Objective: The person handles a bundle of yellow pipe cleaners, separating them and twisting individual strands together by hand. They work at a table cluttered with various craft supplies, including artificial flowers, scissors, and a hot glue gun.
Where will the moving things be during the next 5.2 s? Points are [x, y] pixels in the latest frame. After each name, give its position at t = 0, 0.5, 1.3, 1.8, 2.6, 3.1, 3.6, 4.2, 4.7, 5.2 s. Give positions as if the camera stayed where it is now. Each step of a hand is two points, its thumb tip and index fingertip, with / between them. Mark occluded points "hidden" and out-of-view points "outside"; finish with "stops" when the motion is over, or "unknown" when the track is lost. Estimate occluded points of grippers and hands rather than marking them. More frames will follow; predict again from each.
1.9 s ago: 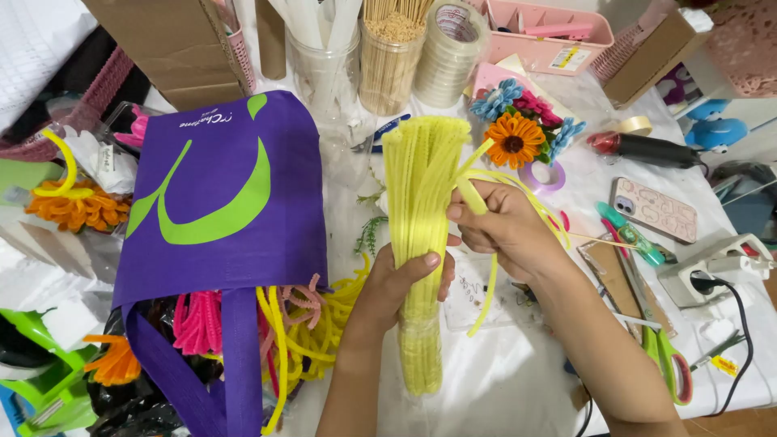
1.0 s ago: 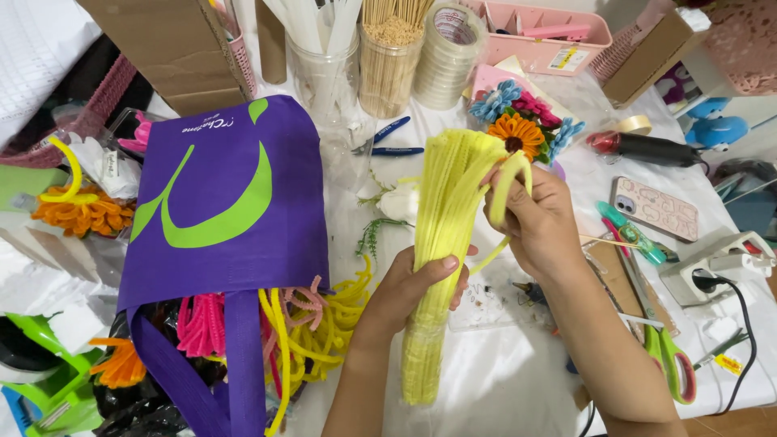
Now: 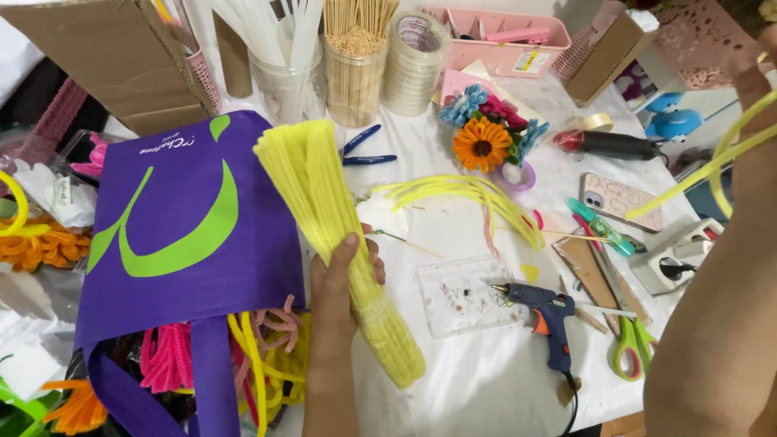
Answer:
wrapped bundle of pale yellow pipe cleaners: [344, 252] [360, 262] [406, 265] [433, 273] [452, 297] [457, 297] [463, 317] [536, 364] [552, 321] [498, 331]
few loose pale yellow pipe cleaners: [728, 154] [500, 209] [490, 210] [490, 210] hidden hidden hidden hidden hidden hidden
left hand: [356, 236]/[370, 233] [364, 238]/[385, 233] [407, 253]/[406, 222] [461, 298]/[440, 240] [471, 331]/[460, 241] [471, 319]/[451, 235] [484, 325]/[462, 236] [568, 355]/[559, 258] [585, 281]/[550, 227] [539, 248]/[462, 169]
right hand: [715, 68]/[743, 57] [461, 201]/[443, 166] [425, 273]/[422, 269] [466, 277]/[460, 258] [519, 173]/[496, 159] [519, 183]/[503, 188] [521, 209]/[504, 218] [599, 266]/[578, 269] [628, 391]/[619, 289] [475, 399]/[474, 355]

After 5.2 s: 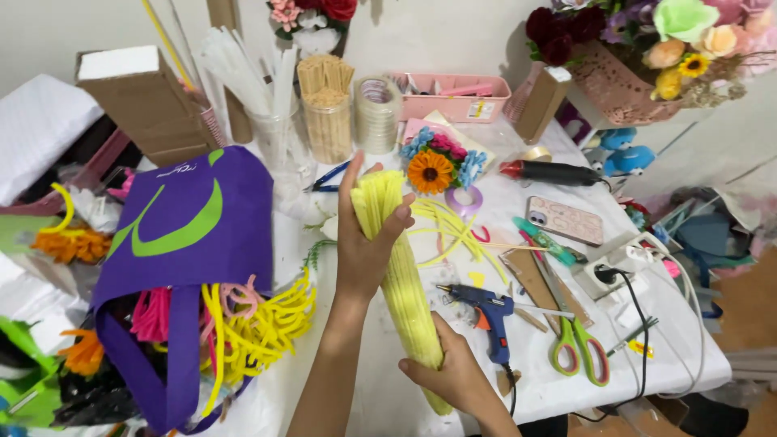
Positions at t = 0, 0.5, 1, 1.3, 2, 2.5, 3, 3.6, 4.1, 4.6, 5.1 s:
wrapped bundle of pale yellow pipe cleaners: [404, 289] [410, 305] [428, 342] [427, 347] [420, 356] [360, 390] [374, 270] [390, 301] [391, 332] [414, 336] [401, 349]
left hand: [403, 206]/[360, 160] [381, 206]/[396, 195] [407, 233]/[427, 221] [425, 244]/[442, 256] [427, 260]/[444, 270] [351, 297]/[371, 303] [345, 384]/[310, 282] [377, 368]/[367, 348] [381, 360]/[376, 323] [397, 370]/[397, 330] [460, 349]/[443, 285]
right hand: [401, 360]/[405, 328] [407, 368]/[402, 319] [408, 346]/[411, 316] [407, 350]/[402, 325] [413, 338]/[405, 325] [367, 341]/[361, 334] [373, 260]/[364, 241] [427, 224]/[413, 210] [426, 270]/[427, 263] [490, 258]/[466, 258] [484, 276]/[466, 291]

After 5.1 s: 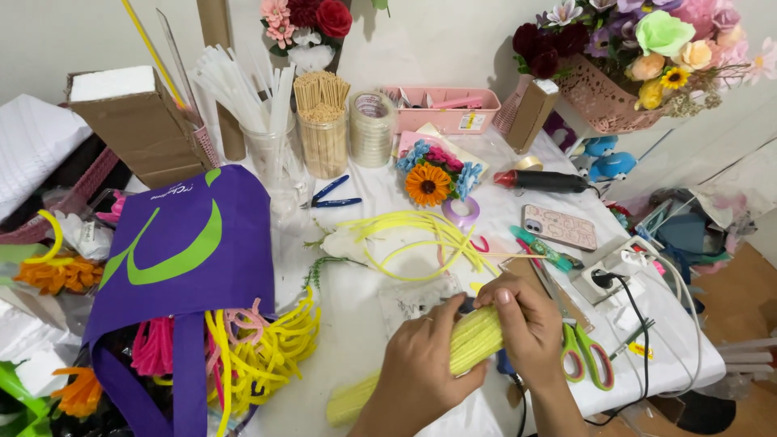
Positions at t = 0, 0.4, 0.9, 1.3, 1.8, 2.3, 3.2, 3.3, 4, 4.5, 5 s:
wrapped bundle of pale yellow pipe cleaners: [425, 367] [434, 359] [492, 382] [444, 409] outside [366, 424] outside outside outside [337, 415] [381, 402]
purple tote bag with green logo: [188, 255] [188, 255] [188, 255] [188, 255] [188, 255] [178, 274] [148, 295] [146, 296] [185, 265] stops
left hand: [482, 363]/[462, 300] [493, 357]/[478, 319] [435, 416]/[427, 356] outside [331, 427]/[303, 379] [268, 298]/[259, 269] [257, 283]/[244, 282] [255, 283]/[239, 284] [286, 282]/[253, 271] [266, 285]/[252, 287] [279, 287]/[256, 285]
right hand: [505, 289]/[486, 304] [534, 328]/[486, 316] [597, 351]/[584, 332] [512, 410]/[518, 319] outside/[390, 415] outside/[370, 391] outside/[334, 408] outside/[350, 418] outside/[316, 409] [340, 407]/[327, 389] [387, 425]/[387, 391]

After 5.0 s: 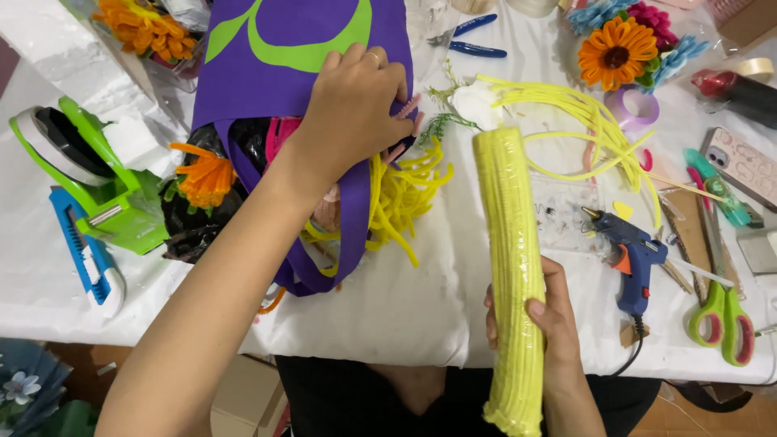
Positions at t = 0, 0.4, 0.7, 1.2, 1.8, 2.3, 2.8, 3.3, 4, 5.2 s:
wrapped bundle of pale yellow pipe cleaners: [516, 279] [440, 274] [444, 262] [421, 206] [414, 183] [414, 158] [397, 143] [396, 148] [396, 156] [396, 156]
purple tote bag with green logo: [303, 55] [305, 54] [312, 45] [317, 41] [315, 41] [319, 39] [320, 43] [315, 45] [306, 40] [306, 40]
pale yellow pipe cleaner: hidden hidden hidden hidden hidden hidden hidden hidden [594, 131] outside
left hand: [412, 114]/[390, 101] [422, 111]/[400, 103] [423, 100]/[409, 97] [427, 106]/[416, 105] [416, 112]/[410, 108] [420, 117]/[431, 109] [397, 130]/[400, 117] [395, 143]/[384, 122] [598, 153]/[611, 109] outside
right hand: [528, 305]/[518, 271] [444, 270]/[427, 247] [452, 261]/[432, 238] [428, 180]/[424, 185] [427, 274]/[447, 213] [421, 259]/[426, 224] [396, 175]/[391, 146] [426, 216]/[420, 190] [581, 143]/[581, 139] [716, 5]/outside

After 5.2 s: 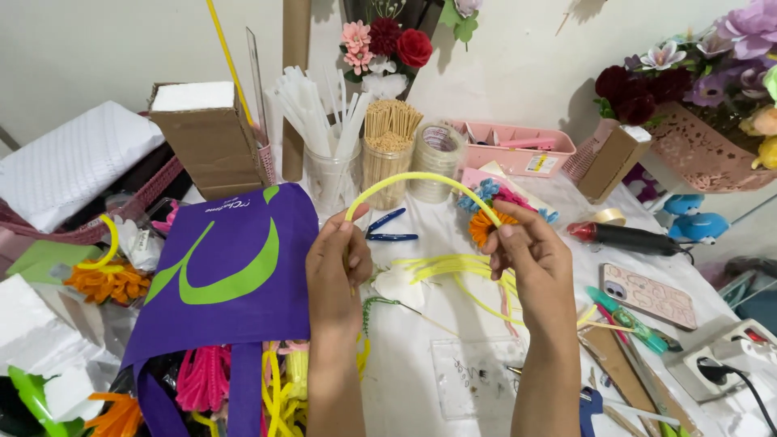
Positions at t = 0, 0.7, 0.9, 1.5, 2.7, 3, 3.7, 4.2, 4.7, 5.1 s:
pale yellow pipe cleaner: [420, 176] [424, 159] [417, 158] [384, 158] [384, 145] [404, 140] [411, 134] [483, 163] [549, 226] [539, 279]
left hand: [349, 225]/[367, 209] [404, 232]/[417, 212] [402, 232]/[414, 211] [395, 227]/[405, 208] [435, 241]/[434, 249] [437, 243]/[435, 247] [438, 257]/[439, 254] [446, 264]/[446, 267] [452, 278]/[452, 279] [465, 310]/[457, 318]
right hand: [504, 229]/[496, 206] [444, 248]/[442, 252] [435, 253]/[438, 247] [428, 266]/[430, 240] [460, 245]/[445, 237] [452, 258]/[447, 241] [447, 268]/[446, 254] [438, 255]/[436, 240] [524, 236]/[492, 213] [603, 235]/[556, 276]

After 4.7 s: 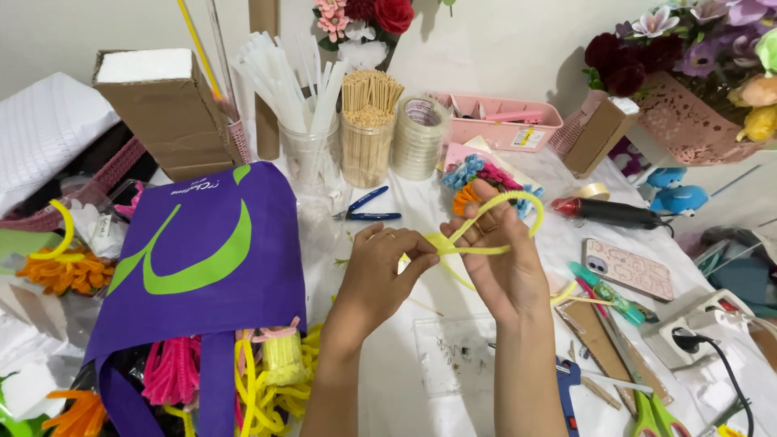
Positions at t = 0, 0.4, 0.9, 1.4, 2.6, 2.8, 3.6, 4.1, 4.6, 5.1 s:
pale yellow pipe cleaner: [534, 200] [523, 257] [532, 210] [535, 226] [403, 227] [405, 239] [414, 291] stops
pale yellow pipe cleaner: hidden hidden hidden hidden [465, 275] [484, 274] [423, 205] [384, 132] [377, 131] [365, 141]
left hand: [435, 256]/[435, 257] [448, 289]/[440, 297] [423, 271]/[421, 278] [415, 270]/[416, 276] [405, 250]/[405, 233] [422, 283]/[413, 243] [321, 208]/[339, 209] [419, 227]/[434, 210] [418, 224]/[433, 207] [408, 219]/[427, 213]
right hand: [508, 212]/[477, 188] [589, 209]/[540, 252] [525, 232]/[508, 179] [509, 228]/[499, 210] [463, 286]/[459, 270] [469, 276]/[463, 272] [539, 237]/[517, 218] [441, 229]/[445, 215] [431, 231]/[433, 217] [440, 236]/[431, 223]

